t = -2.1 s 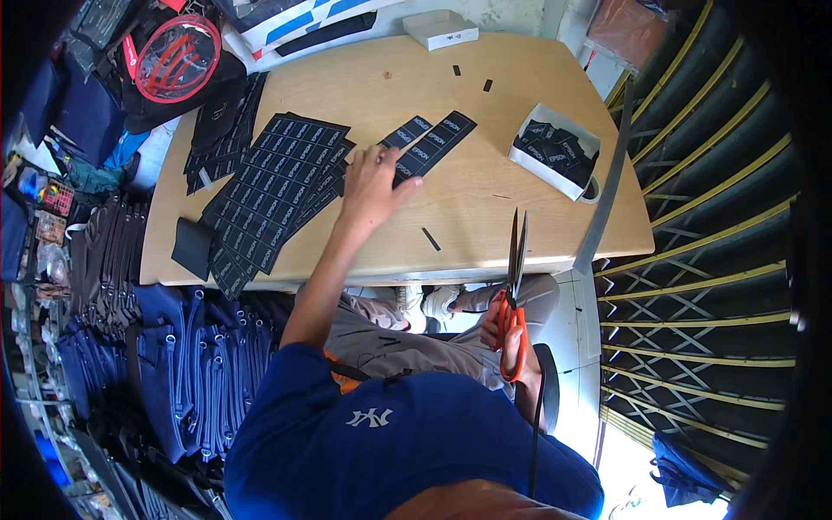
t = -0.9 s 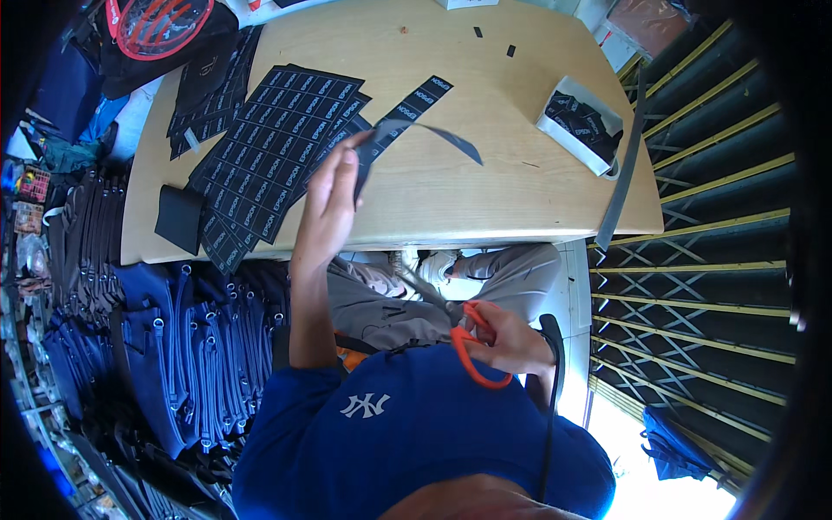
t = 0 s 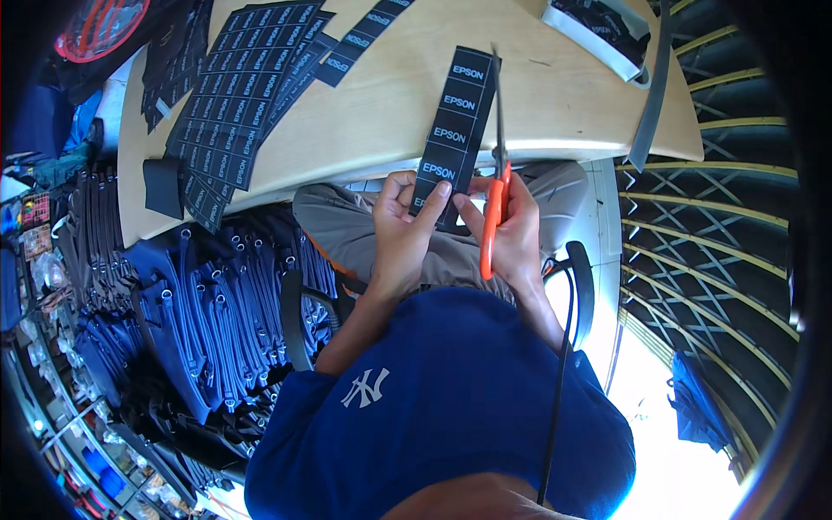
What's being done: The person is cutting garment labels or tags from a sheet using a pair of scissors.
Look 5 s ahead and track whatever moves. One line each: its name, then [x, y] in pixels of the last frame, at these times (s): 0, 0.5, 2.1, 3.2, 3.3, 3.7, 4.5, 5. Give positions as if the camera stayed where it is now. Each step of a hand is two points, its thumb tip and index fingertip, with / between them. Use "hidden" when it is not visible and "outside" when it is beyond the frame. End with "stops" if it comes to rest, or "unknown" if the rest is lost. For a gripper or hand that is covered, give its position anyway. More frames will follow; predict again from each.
orange-handled scissors: [501, 166] [516, 163] [506, 256] [508, 267] [507, 267] [502, 264] [507, 266] [509, 265]
black EPSON label strip: [454, 134] [464, 126] [455, 132] [443, 133] [442, 133] [445, 138] [457, 142] [466, 153]
left hand: [442, 187]/[424, 184] [452, 204]/[457, 203] [472, 198]/[463, 190] [471, 189]/[471, 186] [470, 188]/[471, 186] [473, 191]/[476, 189] [484, 194]/[486, 194] [482, 186]/[484, 182]
right hand: [459, 201]/[479, 186] [483, 193]/[504, 186] [512, 286]/[491, 283] [490, 285]/[501, 299] [490, 286]/[502, 299] [503, 298]/[500, 304] [498, 280]/[504, 309] [513, 287]/[496, 304]

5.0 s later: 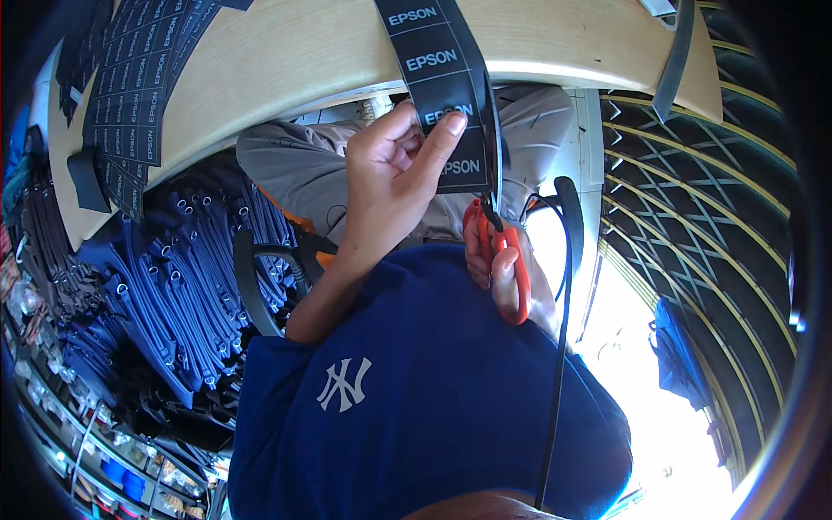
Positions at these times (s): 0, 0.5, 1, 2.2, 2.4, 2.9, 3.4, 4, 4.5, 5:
black EPSON label strip: [435, 75] [442, 79] [443, 81] [449, 83] [450, 84] [451, 97] [450, 95] [464, 110] [464, 112] [466, 136]
left hand: [459, 121]/[462, 114] [465, 129]/[465, 131] [452, 99]/[431, 139] unknown
right hand: [502, 253]/[477, 259] [501, 248]/[480, 260] [489, 243]/[478, 261] [495, 242]/[472, 253] [481, 234]/[475, 254] [503, 257]/[476, 255] [498, 246]/[480, 256] [512, 261]/[480, 252] [493, 246]/[481, 257] [505, 258]/[475, 252]

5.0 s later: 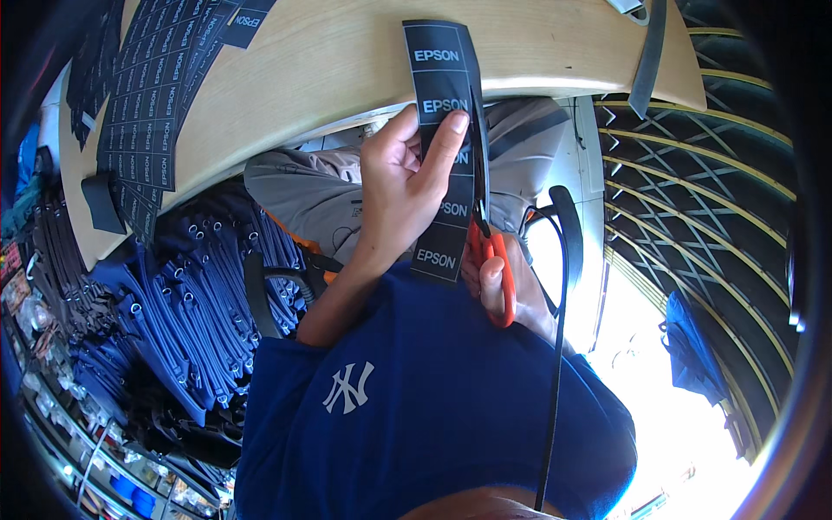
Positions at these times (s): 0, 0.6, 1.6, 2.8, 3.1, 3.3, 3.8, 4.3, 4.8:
black EPSON label strip: [450, 153] [457, 158] [460, 173] [455, 176] [466, 157] [465, 160] [457, 154] stops
left hand: [462, 117]/[463, 128] [464, 126]/[464, 129] [465, 122]/[465, 133] [468, 116]/[461, 133] [471, 125]/[435, 165] [473, 130]/[441, 167] [475, 119]/[473, 135] [479, 128]/[473, 140] [476, 133]/[453, 159]
right hand: [494, 264]/[471, 263] [487, 250]/[473, 269] [487, 256]/[481, 270] [499, 266]/[475, 266] [505, 268]/[471, 258] [507, 263]/[470, 259] [500, 254]/[472, 266] [509, 261]/[468, 252] [511, 266]/[467, 252]

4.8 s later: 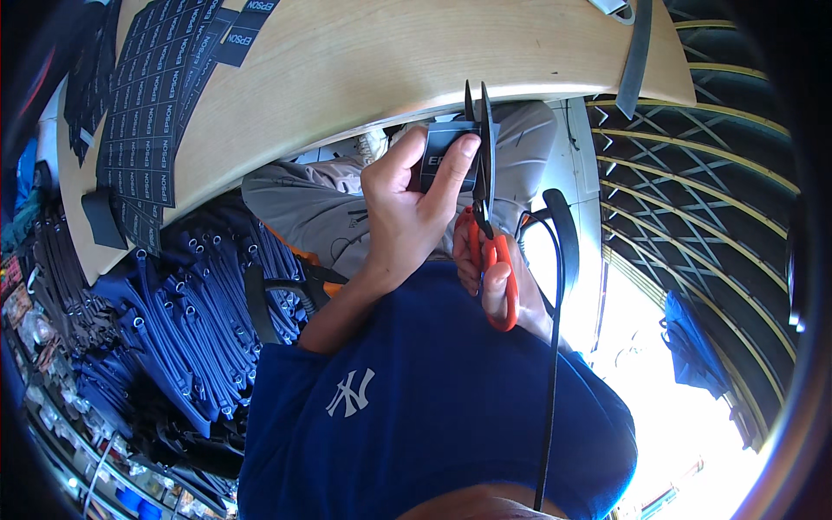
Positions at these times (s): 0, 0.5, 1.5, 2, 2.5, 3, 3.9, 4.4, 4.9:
orange-handled scissors: [484, 224] [505, 204] [487, 207] [466, 215] [466, 216] [467, 215] [538, 143] [484, 185] [469, 197]
black EPSON label strip: [450, 162] [446, 166] [383, 159] [385, 151] [393, 155] [392, 154] [446, 173] [394, 107] [386, 91]
left hand: [466, 143]/[444, 169] [471, 148]/[461, 158] [402, 130]/[398, 140] [414, 123]/[409, 131] [421, 133]/[417, 137] [417, 129]/[411, 135] [443, 180]/[444, 170] [400, 89]/[396, 102] [406, 65]/[402, 82]
right hand: [504, 272]/[462, 259] [522, 248]/[476, 251] [481, 284]/[456, 220] [486, 287]/[444, 241] [479, 256]/[450, 250] [458, 243]/[464, 259] [470, 161]/[471, 169] [479, 243]/[456, 203] [476, 251]/[451, 227]

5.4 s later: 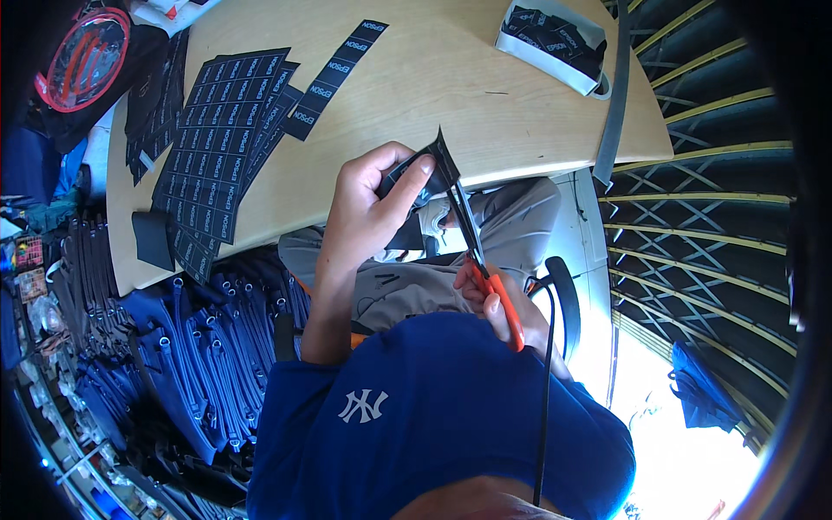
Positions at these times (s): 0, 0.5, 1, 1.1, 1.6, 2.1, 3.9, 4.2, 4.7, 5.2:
orange-handled scissors: [478, 260] [481, 258] [482, 258] [483, 258] [482, 248] [479, 200] [493, 243] [491, 246] [489, 240] [486, 236]
black EPSON label strip: [419, 179] [440, 188] [442, 190] [443, 190] [444, 178] [422, 146] [417, 145] [439, 167] [445, 174] [439, 173]
left hand: [430, 161]/[426, 176] [443, 178]/[437, 191] [448, 185]/[443, 194] [447, 183]/[442, 194] [445, 171]/[441, 182] [439, 122]/[432, 139] [418, 137]/[413, 158] [435, 159]/[432, 180] [443, 171]/[435, 193] [438, 171]/[435, 188]
right hand: [484, 300]/[463, 289] [487, 293]/[466, 286] [490, 288]/[467, 286] [490, 286]/[470, 289] [479, 264]/[482, 295] [477, 217]/[484, 260] [492, 281]/[476, 264] [500, 287]/[477, 278] [500, 280]/[470, 267] [497, 274]/[470, 265]

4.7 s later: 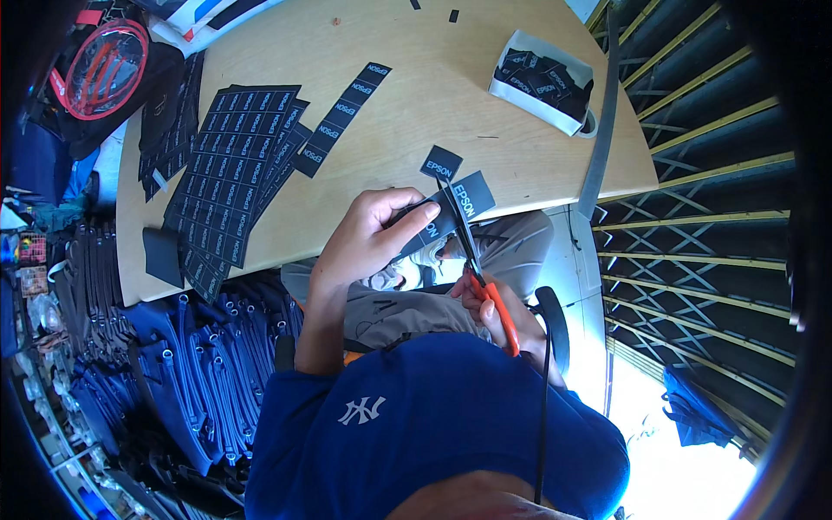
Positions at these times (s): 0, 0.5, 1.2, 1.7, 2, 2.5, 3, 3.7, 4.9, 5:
orange-handled scissors: [476, 273] [474, 270] [470, 260] [489, 223] [471, 224] [489, 230] [464, 279] [462, 270] [468, 226] [485, 225]
black EPSON label strip: [435, 214] [431, 214] [419, 204] [428, 216] [439, 244] [420, 215] [418, 210] [427, 218] [435, 243] [438, 243]
left hand: [433, 212]/[426, 231] [430, 212]/[427, 226] [425, 192]/[423, 208] [431, 204]/[423, 218] [450, 233]/[434, 244] [412, 225]/[412, 230] [413, 213]/[411, 222] [424, 222]/[421, 228] [443, 231]/[434, 237] [442, 238]/[435, 237]
right hand: [484, 310]/[459, 298] [482, 304]/[460, 296] [464, 278]/[475, 305] [493, 258]/[467, 263] [453, 252]/[450, 253] [481, 270]/[454, 253] [466, 322]/[455, 301] [468, 304]/[454, 304] [445, 252]/[445, 247] [448, 248]/[449, 249]

